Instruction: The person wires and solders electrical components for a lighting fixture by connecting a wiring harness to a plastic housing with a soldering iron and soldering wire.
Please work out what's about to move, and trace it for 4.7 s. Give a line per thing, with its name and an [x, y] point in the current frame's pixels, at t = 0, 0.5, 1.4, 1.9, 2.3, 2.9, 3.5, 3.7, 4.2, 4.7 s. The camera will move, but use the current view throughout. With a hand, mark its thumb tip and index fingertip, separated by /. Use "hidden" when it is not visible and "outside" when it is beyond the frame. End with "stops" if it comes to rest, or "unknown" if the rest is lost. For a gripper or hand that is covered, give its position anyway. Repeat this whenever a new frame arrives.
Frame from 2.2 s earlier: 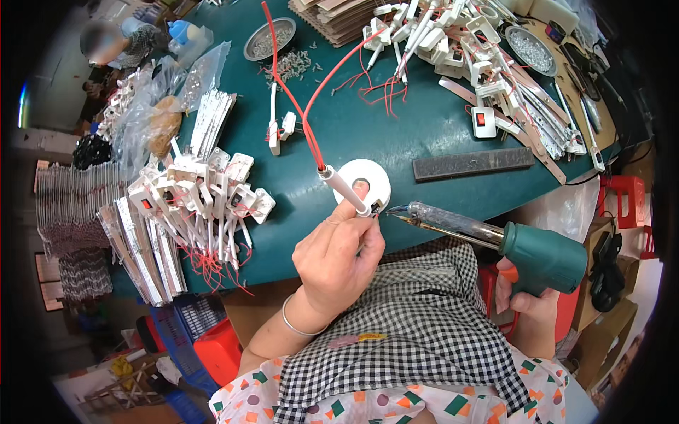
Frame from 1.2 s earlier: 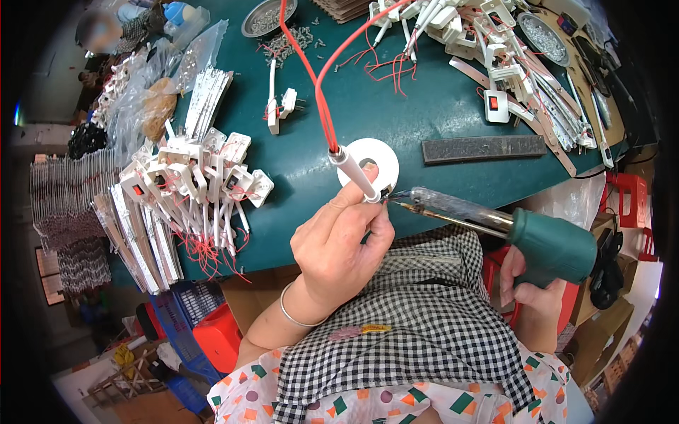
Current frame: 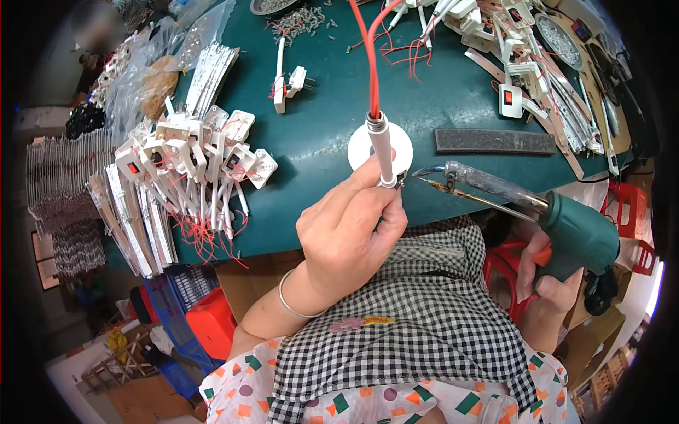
green soldering gun: [565, 220] [560, 218] [551, 222] [584, 220] [582, 223] [632, 189] [608, 103] [600, 99] stops
white switch housing with stem and red wires: [389, 181] [389, 183] [391, 183] [391, 184] [389, 185] [373, 180] [386, 165] [381, 165] [423, 200] [426, 206]
left hand: [387, 192]/[382, 195] [388, 196]/[385, 194] [391, 190]/[385, 195] [390, 189]/[385, 195] [389, 191]/[383, 197] [371, 194]/[372, 194] [385, 187]/[383, 183] [381, 186]/[378, 182] [418, 226]/[420, 215] [419, 231]/[419, 226]
right hand: [536, 287]/[536, 231] [534, 287]/[533, 230] [528, 288]/[528, 233] [557, 285]/[550, 229] [555, 287]/[548, 231] [634, 228]/[609, 175] [614, 108]/[599, 100] [604, 109]/[598, 106] [441, 224]/[427, 192] [445, 216]/[432, 202]

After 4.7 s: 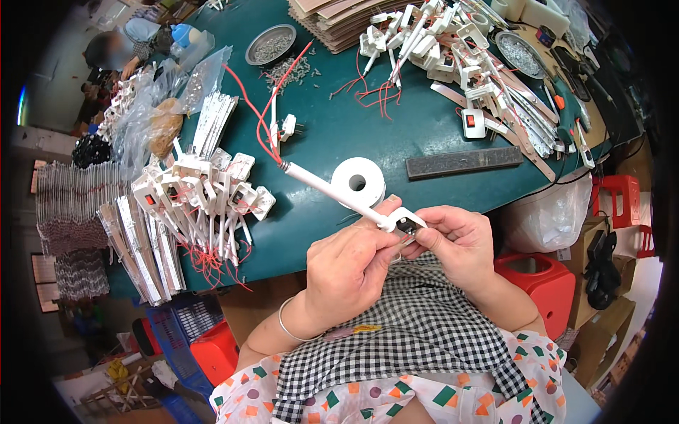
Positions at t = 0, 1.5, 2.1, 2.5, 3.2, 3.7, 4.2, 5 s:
white switch housing with stem and red wires: [398, 222] [183, 186] hidden hidden hidden hidden hidden hidden
white switch housing with stem and red wires: hidden hidden hidden hidden [485, 64] [460, 59] [362, 176] [386, 219]
left hand: [393, 242]/[391, 237] [200, 198]/[189, 194] [189, 232]/[169, 228] [307, 213]/[293, 200] [311, 182]/[305, 164] [306, 186]/[302, 173] [363, 201]/[357, 157] [349, 235]/[349, 215]
right hand: [417, 229]/[405, 218] [432, 173]/[422, 165] [448, 177]/[441, 168] [493, 137]/[488, 127] [488, 60]/[486, 61] [500, 75]/[488, 65] [395, 164]/[375, 155] [397, 184]/[386, 185]

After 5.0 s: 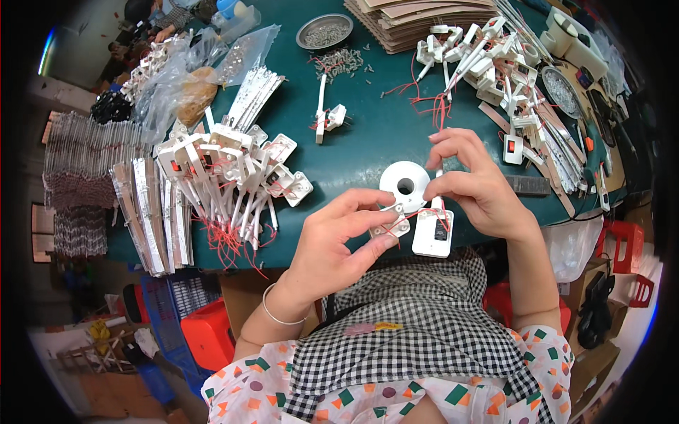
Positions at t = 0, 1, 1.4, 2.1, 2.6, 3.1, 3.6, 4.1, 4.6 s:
white switch housing with stem and red wires: [429, 228] [415, 227] [414, 231] [417, 230] [419, 229] [421, 228] [423, 230] [428, 233] [414, 230]
left hand: [390, 237]/[395, 218] [374, 224]/[370, 224] [377, 221]/[380, 224] [381, 229]/[379, 227] [397, 233]/[393, 228] [401, 229]/[396, 228] [387, 223]/[389, 224] [385, 231]/[389, 229] [401, 237]/[400, 234]
right hand: [442, 195]/[434, 195] [426, 200]/[414, 196] [429, 205]/[421, 203] [429, 198]/[417, 185] [437, 227]/[438, 213] [436, 203]/[441, 212] [430, 223]/[429, 208] [435, 237]/[437, 206] [419, 247]/[422, 206]

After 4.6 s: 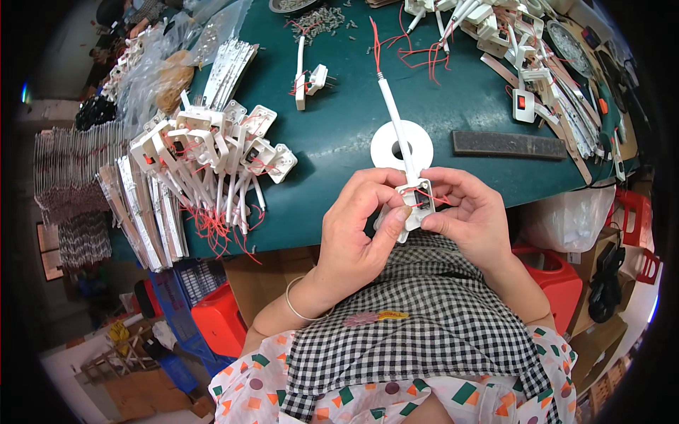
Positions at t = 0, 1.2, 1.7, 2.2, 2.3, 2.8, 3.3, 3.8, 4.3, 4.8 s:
white switch housing with stem and red wires: [416, 200] [418, 194] [421, 184] [422, 184] [423, 184] [400, 161] [396, 159] [388, 157] stops
white switch housing with stem and red wires: hidden hidden hidden hidden hidden [546, 77] [546, 77] [542, 74] [539, 87] [528, 101]
left hand: [401, 210]/[399, 206] [376, 199]/[381, 202] [409, 208]/[409, 201] [415, 212]/[411, 204] [419, 217]/[415, 207] [402, 186]/[396, 182] [391, 183]/[388, 178] [384, 177]/[384, 175] stops
right hand: [423, 220]/[424, 172] [427, 211]/[429, 168] [424, 205]/[429, 170] [428, 206]/[434, 171] [430, 204]/[436, 170] [418, 183]/[423, 150] [421, 159]/[421, 146] [526, 88]/[550, 66] [529, 107]/[551, 90] [514, 125]/[540, 102]

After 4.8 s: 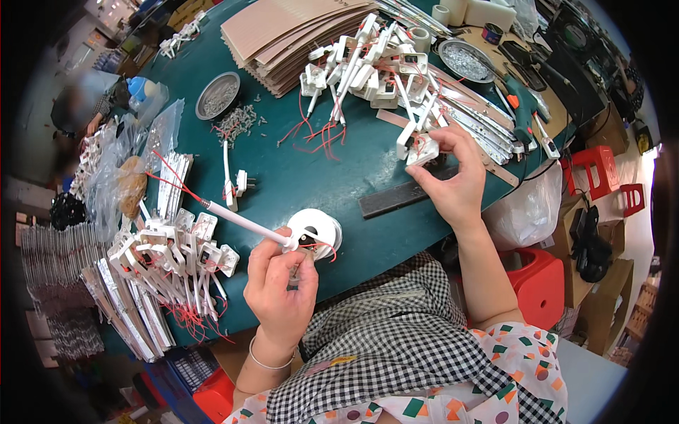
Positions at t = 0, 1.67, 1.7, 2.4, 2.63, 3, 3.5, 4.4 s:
white switch housing with stem and red wires: [417, 146] [409, 154] [409, 154] [407, 154] [411, 153] [397, 148] stops
right hand: [416, 169]/[434, 138] [412, 181]/[429, 171] [411, 181]/[429, 171] [412, 180]/[425, 165] [415, 179]/[428, 161] [388, 225]/[396, 196] [328, 245]/[327, 227] [488, 147]/[498, 131]

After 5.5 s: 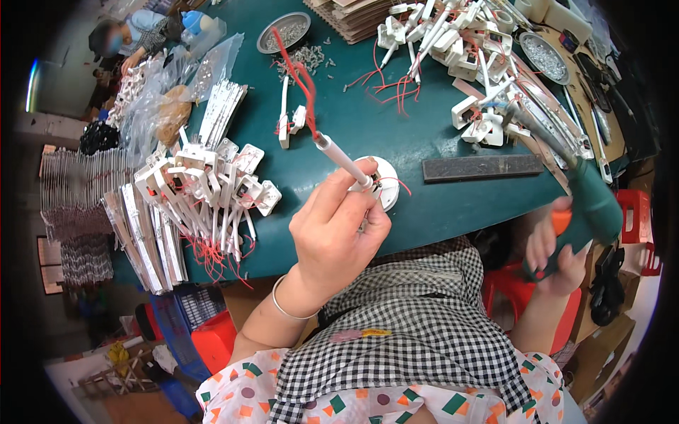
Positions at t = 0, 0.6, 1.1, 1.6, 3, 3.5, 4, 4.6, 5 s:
green soldering gun: [587, 196] [531, 243] [523, 237] [515, 234] [516, 246] [518, 240] [551, 228] [480, 154] [457, 157]
white switch housing with stem and red wires: [371, 183] [374, 180] [371, 181] [371, 180] [371, 177] [370, 176] [369, 179] [367, 182] [381, 196]
left hand: [369, 201]/[368, 196] [368, 197]/[368, 194] [369, 197]/[364, 197] [367, 196]/[361, 198] [367, 196]/[367, 194] [369, 196]/[366, 195] [368, 197]/[366, 196] [366, 204]/[365, 200] [375, 218]/[374, 213]
right hand: [572, 250]/[557, 192] [515, 300]/[503, 250] [500, 293]/[492, 248] [493, 288]/[490, 250] [486, 292]/[493, 261] [487, 291]/[488, 248] [513, 280]/[518, 219] [413, 210]/[438, 191] [393, 215]/[403, 187]

